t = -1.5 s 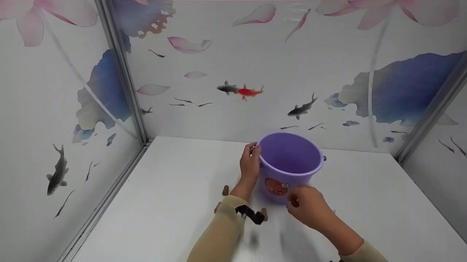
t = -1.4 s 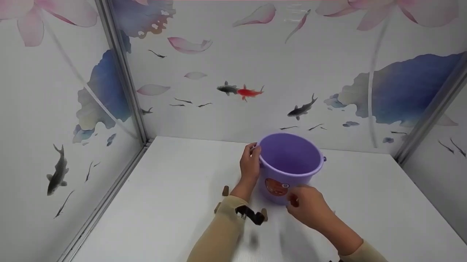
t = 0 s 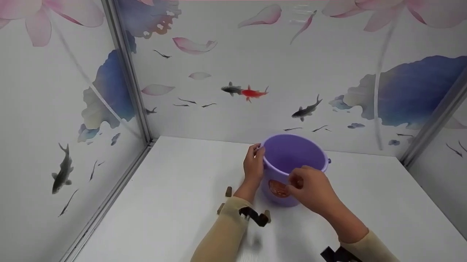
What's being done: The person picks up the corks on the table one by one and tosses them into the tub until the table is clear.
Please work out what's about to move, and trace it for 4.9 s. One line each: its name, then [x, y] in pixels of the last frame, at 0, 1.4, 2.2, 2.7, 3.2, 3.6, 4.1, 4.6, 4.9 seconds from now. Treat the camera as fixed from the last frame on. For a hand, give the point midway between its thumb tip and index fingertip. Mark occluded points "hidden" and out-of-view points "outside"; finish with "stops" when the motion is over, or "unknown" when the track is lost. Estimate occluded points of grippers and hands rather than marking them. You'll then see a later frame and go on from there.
right hand: [291, 186] [303, 160] [302, 151] [301, 149] [302, 148] [301, 149] [299, 146] [300, 146] [315, 147]

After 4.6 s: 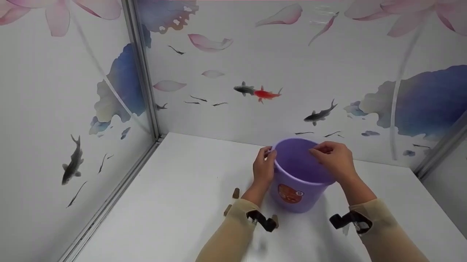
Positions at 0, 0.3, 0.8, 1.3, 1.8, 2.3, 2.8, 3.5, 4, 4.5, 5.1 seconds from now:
left hand: [277, 150] [276, 149] [276, 150] [276, 150] [276, 149] [277, 149] [263, 147] [251, 174] [242, 188] [238, 204] [238, 206]
right hand: [314, 152] [330, 154] [353, 164] [343, 158] [339, 158] [340, 157] [340, 157] [338, 157] stops

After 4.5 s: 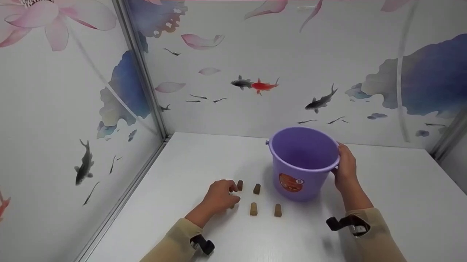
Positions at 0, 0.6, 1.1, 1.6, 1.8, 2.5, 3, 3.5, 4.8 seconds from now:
brown cork: [232, 205] [233, 200] [234, 197] [234, 197] [234, 197] [235, 197] [235, 198] hidden [249, 172]
left hand: [241, 195] [241, 198] [241, 200] [241, 200] [241, 201] [240, 200] [240, 200] [244, 196] [256, 174]

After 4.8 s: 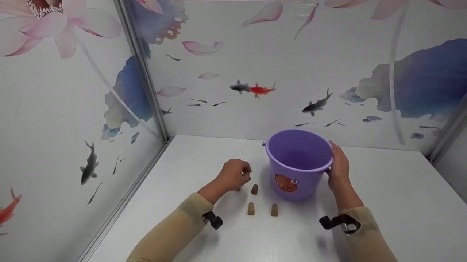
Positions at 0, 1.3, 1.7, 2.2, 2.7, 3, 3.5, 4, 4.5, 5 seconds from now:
brown cork: [246, 173] [253, 140] hidden hidden hidden hidden hidden hidden hidden hidden
left hand: [253, 175] [262, 142] [269, 140] [276, 136] [286, 132] [288, 132] [295, 134] [303, 136] [305, 139] [312, 137]

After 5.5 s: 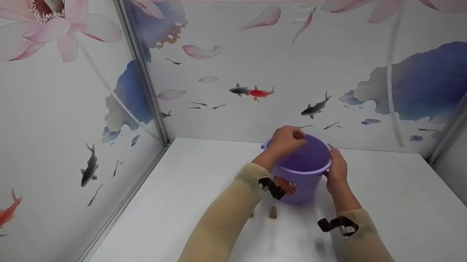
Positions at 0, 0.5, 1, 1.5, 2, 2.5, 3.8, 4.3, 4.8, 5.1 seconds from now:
left hand: [308, 140] [304, 146] [290, 155] [271, 156] [266, 163] [262, 168] [250, 173] [247, 176] [247, 181] [247, 183]

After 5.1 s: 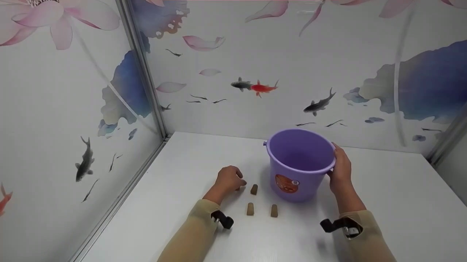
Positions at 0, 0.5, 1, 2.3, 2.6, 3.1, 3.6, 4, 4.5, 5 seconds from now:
left hand: [247, 181] [246, 184] [244, 186] [248, 178] [251, 174] [253, 164] [256, 158] [255, 151] [263, 141] [270, 139]

